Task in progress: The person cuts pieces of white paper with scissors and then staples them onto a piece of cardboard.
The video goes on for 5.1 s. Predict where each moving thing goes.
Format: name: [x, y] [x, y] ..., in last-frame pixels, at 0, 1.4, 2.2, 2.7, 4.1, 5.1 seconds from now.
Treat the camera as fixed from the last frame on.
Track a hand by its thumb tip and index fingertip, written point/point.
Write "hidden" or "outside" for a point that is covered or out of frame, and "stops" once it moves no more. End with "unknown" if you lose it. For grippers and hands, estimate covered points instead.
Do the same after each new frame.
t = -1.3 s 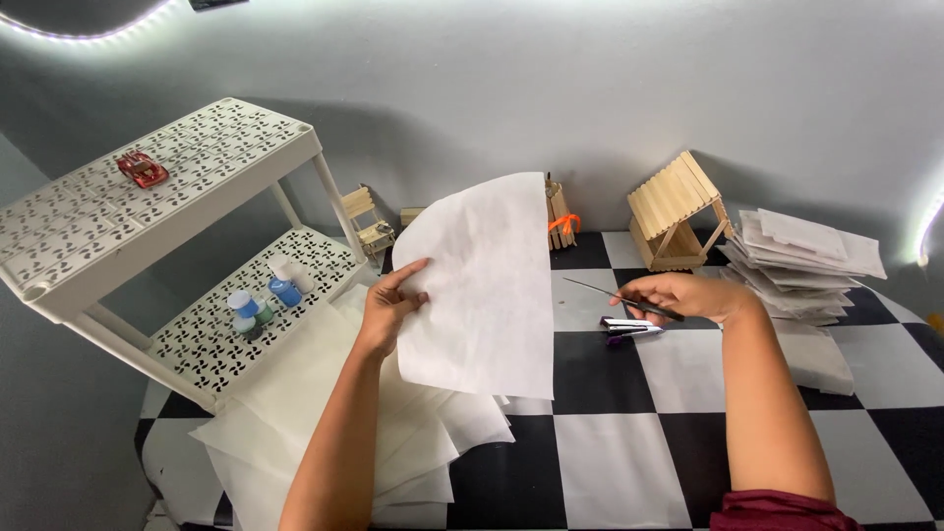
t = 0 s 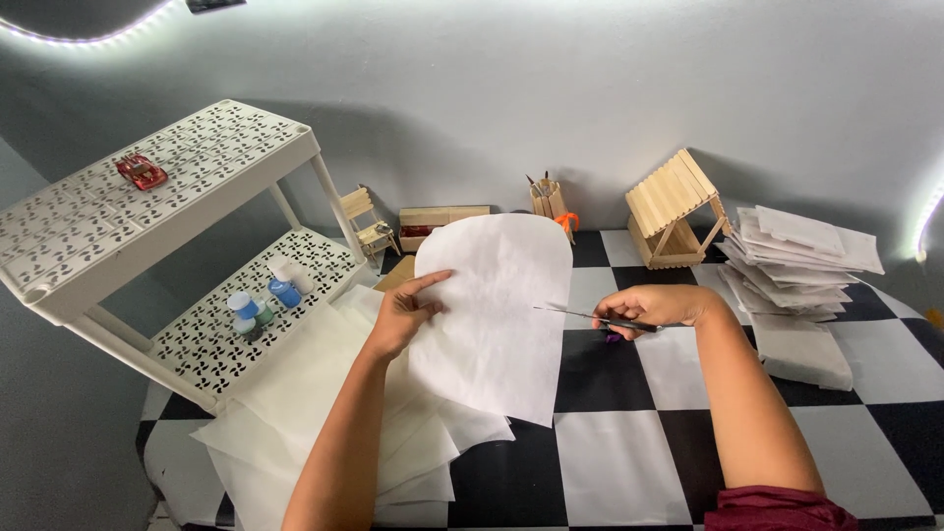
black-handled scissors: [605, 319] [594, 321] [591, 324] [576, 334] [563, 341] [551, 342]
white paper sheet: [493, 314] [506, 329] [508, 342] [517, 355] [536, 373] [545, 380]
left hand: [443, 313]/[450, 274] [461, 318]/[468, 278] [465, 320]/[473, 279] [476, 333]/[487, 288] [494, 349]/[511, 300] [503, 357]/[518, 301]
right hand: [614, 344]/[596, 331] [604, 342]/[583, 330] [601, 344]/[583, 331] [580, 356]/[565, 343] [576, 361]/[559, 350] [573, 363]/[553, 352]

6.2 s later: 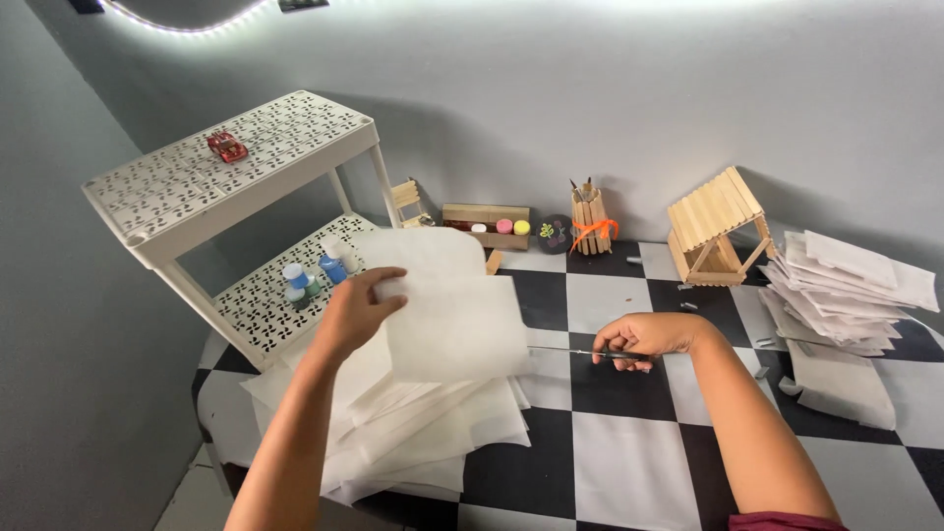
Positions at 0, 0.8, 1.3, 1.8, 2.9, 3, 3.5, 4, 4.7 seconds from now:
black-handled scissors: [597, 353] [595, 356] [595, 355] [526, 317] [526, 312] [528, 312] [570, 282] [607, 272] [662, 257]
white paper sheet: [443, 307] [352, 348] stops
white paper sheet: hidden hidden [430, 386] [421, 400] [413, 255] [397, 242] [506, 295] [628, 341] [579, 282]
left hand: [399, 305]/[402, 277] [309, 347]/[309, 345] [325, 334]/[307, 319] [446, 381]/[450, 344] [390, 259]/[392, 256] [371, 240]/[373, 239] [526, 270]/[531, 253] [568, 332]/[581, 310] [529, 314]/[537, 264]
right hand: [612, 373]/[596, 361] [609, 374]/[594, 365] [607, 374]/[592, 364] [518, 348]/[529, 321] [514, 334]/[519, 319] [514, 334]/[518, 320] [570, 281]/[558, 285] [633, 276]/[622, 275] [631, 275]/[647, 249]

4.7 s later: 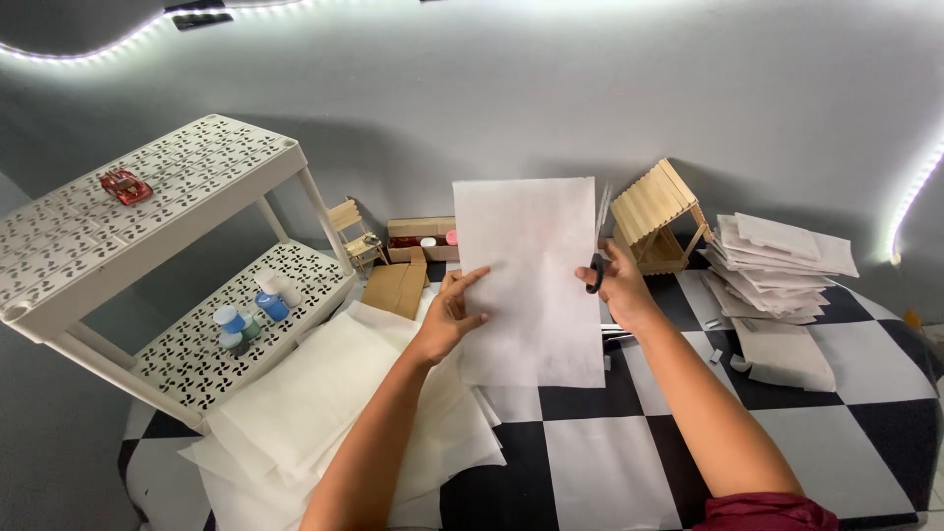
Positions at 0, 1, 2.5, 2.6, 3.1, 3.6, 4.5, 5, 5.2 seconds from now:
black-handled scissors: [600, 251] [637, 306] [636, 316] [634, 317] [631, 320] [629, 318] [687, 301] [747, 310] [732, 316]
white paper sheet: [528, 283] [509, 308] [516, 325] [516, 329] [517, 327] [516, 327] [592, 306] [654, 299] [649, 313]
left hand: [483, 321]/[486, 271] [472, 315]/[467, 261] [488, 331]/[489, 274] [488, 329]/[489, 273] [488, 329]/[486, 274] [485, 328]/[482, 273] [560, 289]/[569, 226] [626, 283]/[640, 224] [629, 297]/[643, 237]
right hand: [575, 271]/[586, 245] [649, 329]/[625, 307] [644, 341]/[624, 327] [643, 344]/[622, 329] [641, 346]/[620, 332] [648, 342]/[620, 324] [701, 332]/[687, 321] [765, 339]/[742, 321] [749, 345]/[725, 325]

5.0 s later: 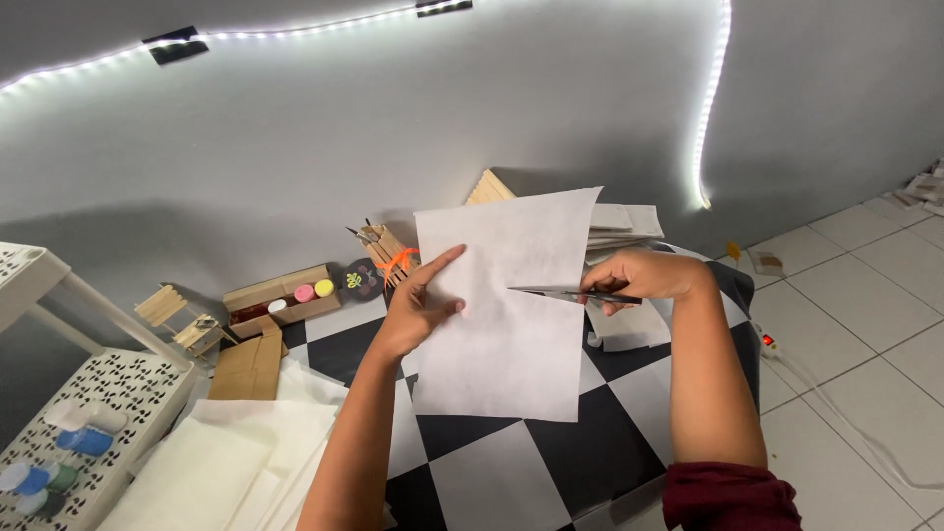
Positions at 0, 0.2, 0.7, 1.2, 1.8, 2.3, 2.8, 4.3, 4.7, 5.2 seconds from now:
black-handled scissors: [578, 294] [572, 300] [565, 311] [564, 313] [559, 312] [550, 314] [566, 304] [456, 405] [452, 406] [426, 380]
white paper sheet: [500, 307] [501, 320] [514, 320] [519, 320] [524, 323] [532, 326] [534, 310] [314, 477] [267, 497] [327, 417]
left hand: [463, 303]/[460, 244] [471, 315]/[468, 254] [483, 324]/[482, 265] [492, 329]/[490, 271] [497, 333]/[497, 271] [505, 334]/[507, 273] [502, 310]/[528, 264] [237, 497]/[256, 432] [158, 498]/[177, 461] [274, 386]/[271, 377]
right hand: [597, 316]/[578, 304] [590, 323]/[571, 309] [580, 334]/[594, 331] [577, 340]/[586, 330] [571, 336]/[575, 328] [557, 339]/[567, 332] [573, 324]/[569, 311] [482, 422]/[464, 406] [477, 421]/[462, 409] [439, 403]/[433, 382]

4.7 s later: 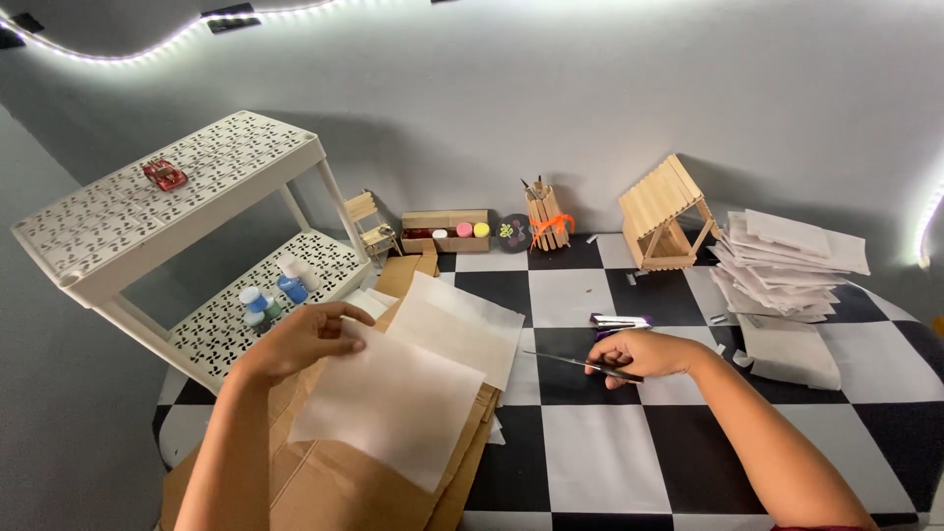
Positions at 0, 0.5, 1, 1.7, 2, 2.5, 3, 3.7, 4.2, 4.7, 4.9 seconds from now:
black-handled scissors: [587, 366] [569, 333] [559, 316] [551, 323] [557, 325] [554, 298] [540, 267] stops
white paper sheet: [406, 383] [452, 344] [375, 316] [364, 332] stops
purple and silver stapler: [619, 323] [619, 323] [619, 323] [619, 323] [627, 314] [589, 301] [569, 298] [585, 276] [626, 252] stops
left hand: [356, 345]/[369, 325] [429, 300]/[427, 293] [316, 300]/[300, 275] [475, 330]/[472, 309] [570, 362]/[563, 325] [548, 321]/[553, 310] [589, 332]/[589, 315] [580, 309]/[596, 292] [620, 278]/[632, 268] [636, 328]/[647, 321] [636, 326]/[645, 317]
right hand: [601, 391]/[587, 376] [570, 362]/[567, 343] [573, 350]/[561, 322] [567, 330]/[562, 322] [635, 337]/[622, 302] [596, 309]/[599, 303] [598, 245]/[595, 234] [654, 274]/[641, 267] [656, 302]/[648, 305] [702, 325]/[694, 314] [727, 317]/[717, 305]

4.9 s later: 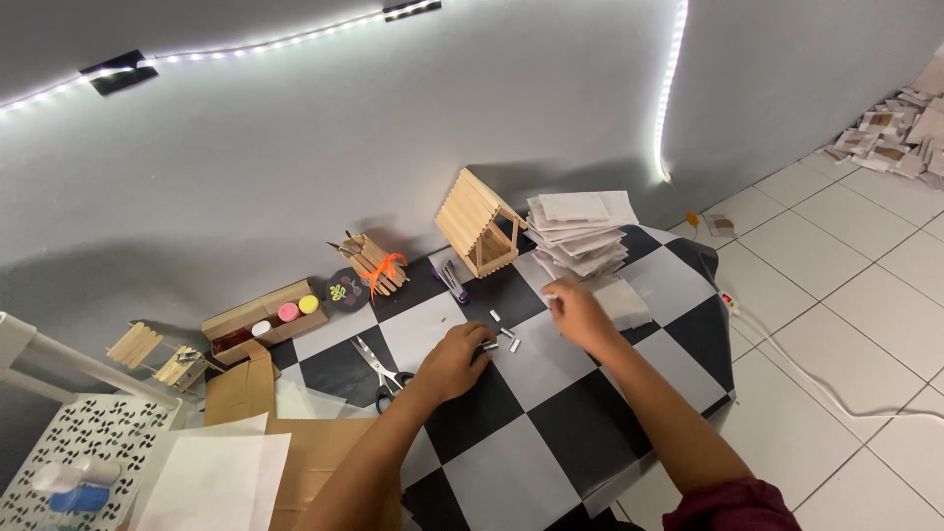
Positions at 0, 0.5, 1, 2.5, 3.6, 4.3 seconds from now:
bunch of staple strips: [504, 335] [501, 340] [471, 354] [430, 350] [419, 346] [376, 329]
left hand: [488, 356]/[493, 340] [501, 353]/[500, 341] [471, 383]/[465, 338] [426, 366]/[422, 331] [421, 352]/[419, 337] [371, 335]/[370, 319]
right hand: [554, 307]/[543, 299] [562, 324]/[551, 312] [493, 340]/[477, 324] [439, 359]/[428, 336] [426, 347]/[423, 338] [392, 320]/[378, 311]

